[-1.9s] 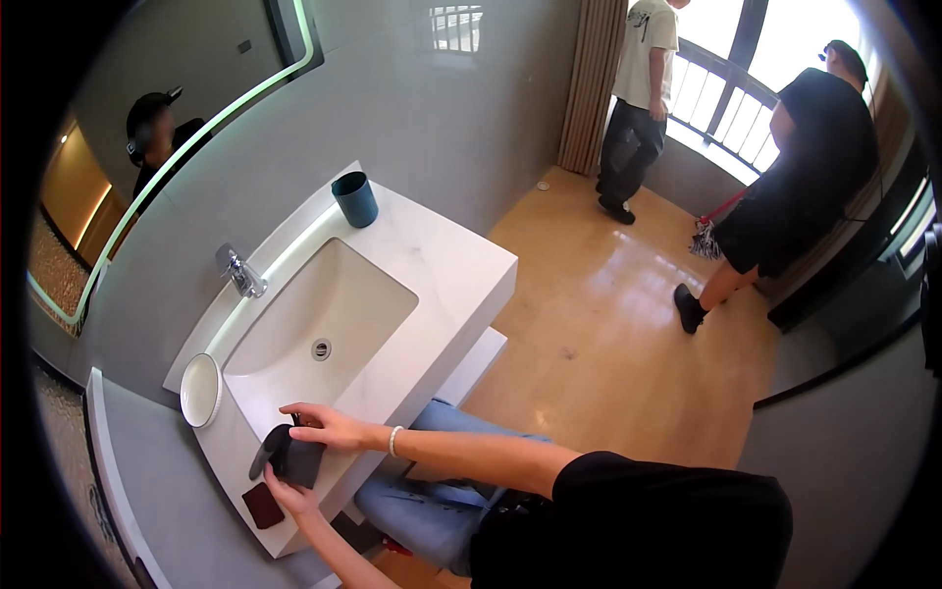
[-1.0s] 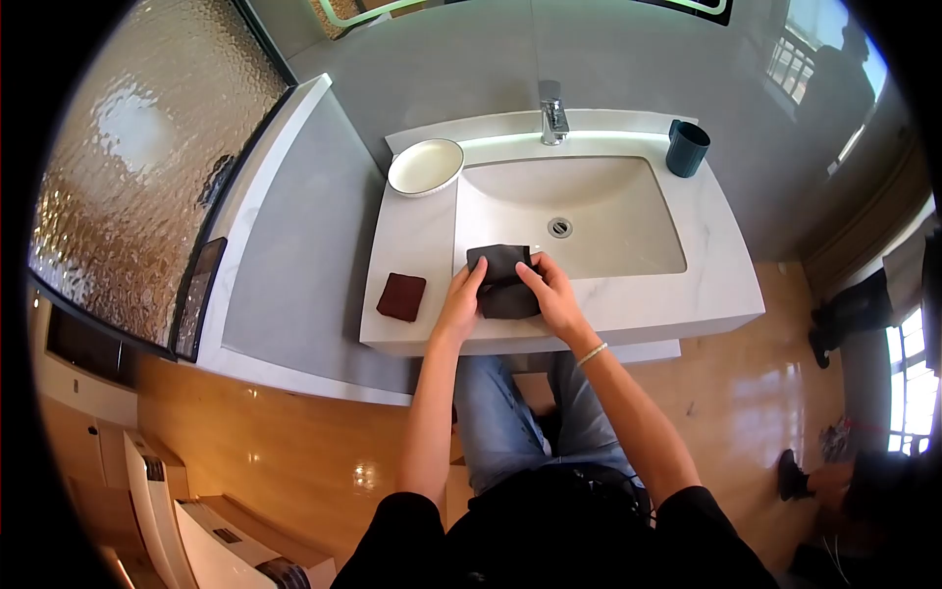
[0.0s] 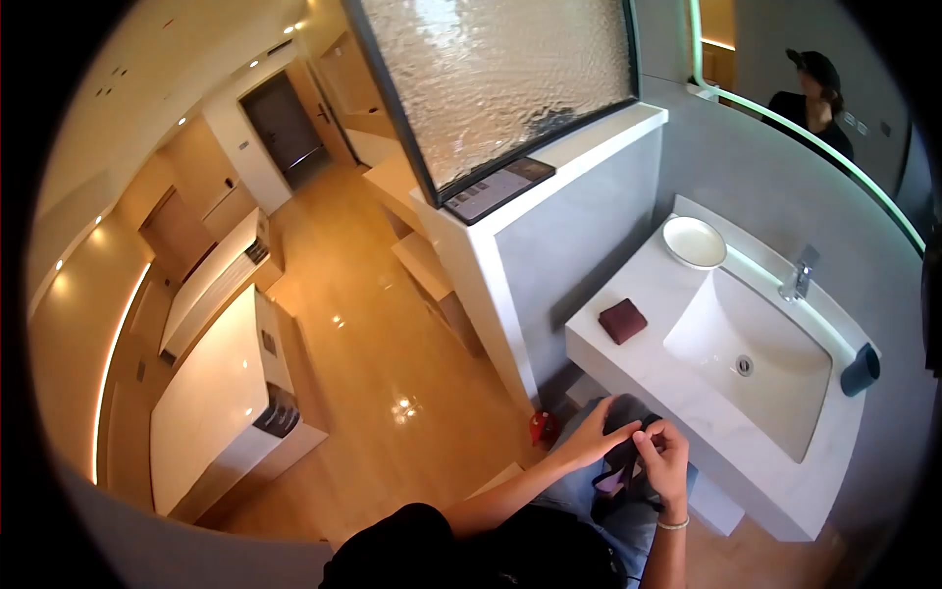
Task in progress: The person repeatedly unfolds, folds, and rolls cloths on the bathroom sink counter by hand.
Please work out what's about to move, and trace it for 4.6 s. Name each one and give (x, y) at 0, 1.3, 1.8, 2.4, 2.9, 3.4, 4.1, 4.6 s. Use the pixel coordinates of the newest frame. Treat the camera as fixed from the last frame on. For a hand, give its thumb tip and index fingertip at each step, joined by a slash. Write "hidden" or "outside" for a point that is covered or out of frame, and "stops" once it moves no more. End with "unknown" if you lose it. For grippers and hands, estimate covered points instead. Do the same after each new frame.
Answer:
purple and gray cloth: (624, 456) (699, 540) (704, 500) (785, 404) (743, 436) (734, 434) (726, 436) (723, 434)
left hand: (633, 422)/(624, 398) (696, 454)/(705, 477) (742, 479)/(746, 482) (724, 389)/(741, 385) (691, 419)/(695, 412) (699, 417)/(701, 412) (691, 376)/(687, 371) (694, 372)/(689, 368)
right hand: (633, 436)/(638, 441) (760, 504)/(739, 508) (698, 531)/(707, 516) (806, 467)/(812, 440) (754, 512)/(758, 503) (717, 487)/(730, 476) (777, 455)/(778, 458) (776, 441)/(777, 447)

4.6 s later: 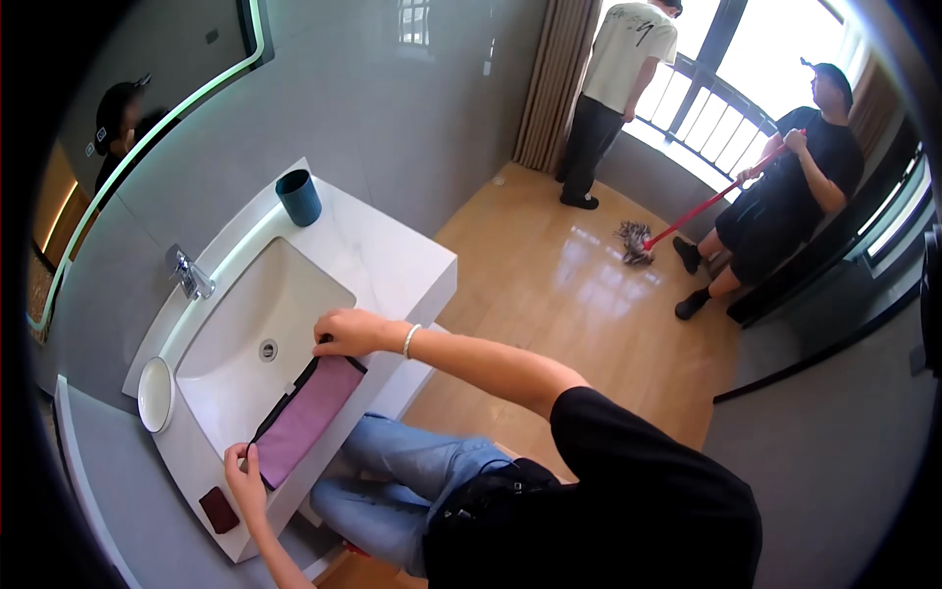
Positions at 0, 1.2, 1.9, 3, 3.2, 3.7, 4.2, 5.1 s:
purple and gray cloth: (308, 418) (308, 410) (290, 410) (291, 423) (285, 429) (282, 424) (286, 420) (286, 429)
left hand: (250, 448)/(248, 452) (249, 442)/(239, 441) (247, 439)/(226, 428) (229, 441)/(244, 455) (256, 426)/(251, 429) (294, 455)/(286, 447) (293, 445)/(284, 441) (291, 459)/(266, 449)
right hand: (316, 353)/(327, 345) (323, 351)/(327, 339) (308, 338)/(299, 322) (332, 363)/(313, 335) (298, 401)/(272, 381) (312, 425)/(306, 418) (299, 387)/(300, 384) (331, 438)/(306, 422)

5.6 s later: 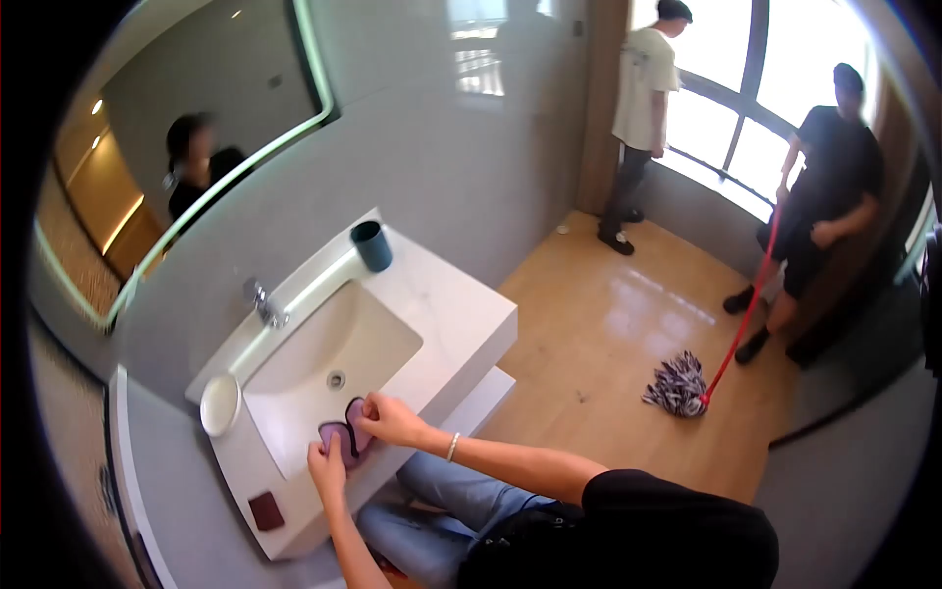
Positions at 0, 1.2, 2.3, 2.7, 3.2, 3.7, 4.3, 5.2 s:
purple and gray cloth: (347, 434) (383, 419) (377, 417) (418, 446) (526, 471) (496, 438) (475, 418) (386, 399)
left hand: (333, 434)/(327, 450) (363, 422)/(365, 432) (347, 407)/(355, 408) (392, 433)/(398, 429) (511, 464)/(517, 460) (457, 425)/(472, 424) (447, 401)/(446, 393) (371, 409)/(359, 389)
right hand: (360, 420)/(370, 416) (397, 432)/(386, 422) (397, 420)/(387, 398) (426, 439)/(417, 426) (531, 465)/(524, 464) (507, 433)/(497, 422) (473, 414)/(474, 388) (389, 386)/(387, 377)

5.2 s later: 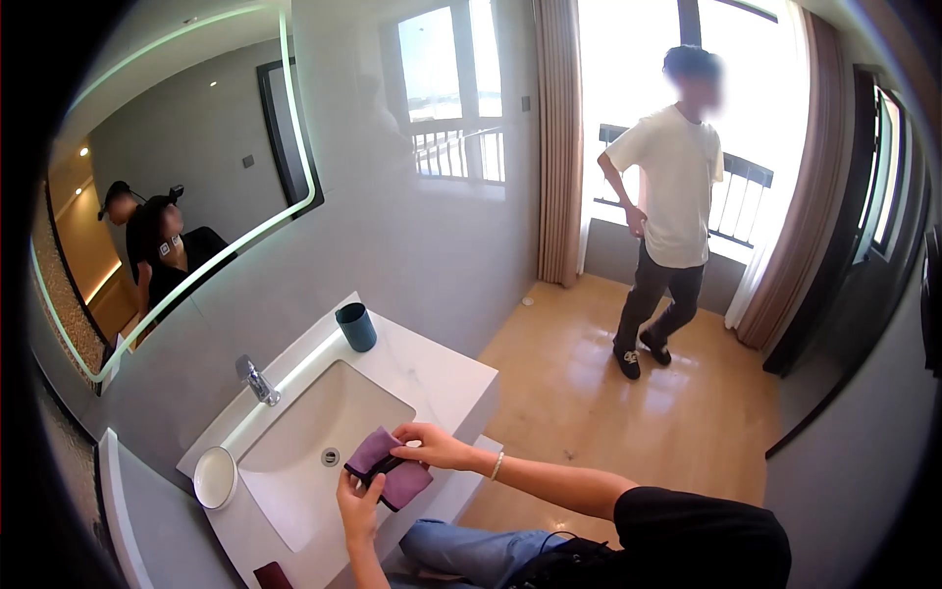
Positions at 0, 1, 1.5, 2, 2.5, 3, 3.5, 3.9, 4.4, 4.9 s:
purple and gray cloth: (387, 468) (380, 479) (380, 492) (375, 524) (384, 570) (249, 529) stops
dark maroon cloth: (271, 577) (271, 577) (271, 577) (271, 577) (271, 577) (271, 577) (287, 538) (359, 496) (349, 491) (360, 510)
left hand: (378, 474)/(363, 457) (359, 484)/(359, 477) (347, 495)/(345, 484) (342, 519)/(341, 508) (365, 572)/(369, 567) outside (283, 539)/(270, 525) (350, 511)/(326, 505) (313, 516)/(302, 510) (344, 552)/(321, 536)
right hand: (393, 451)/(390, 444) (379, 471)/(370, 461) (386, 483)/(377, 477) (372, 517)/(349, 502) (366, 571)/(362, 567) (256, 526)/(266, 519) (337, 533)/(320, 517) (378, 481)/(367, 460) (378, 448)/(389, 431) (400, 478)/(388, 466)

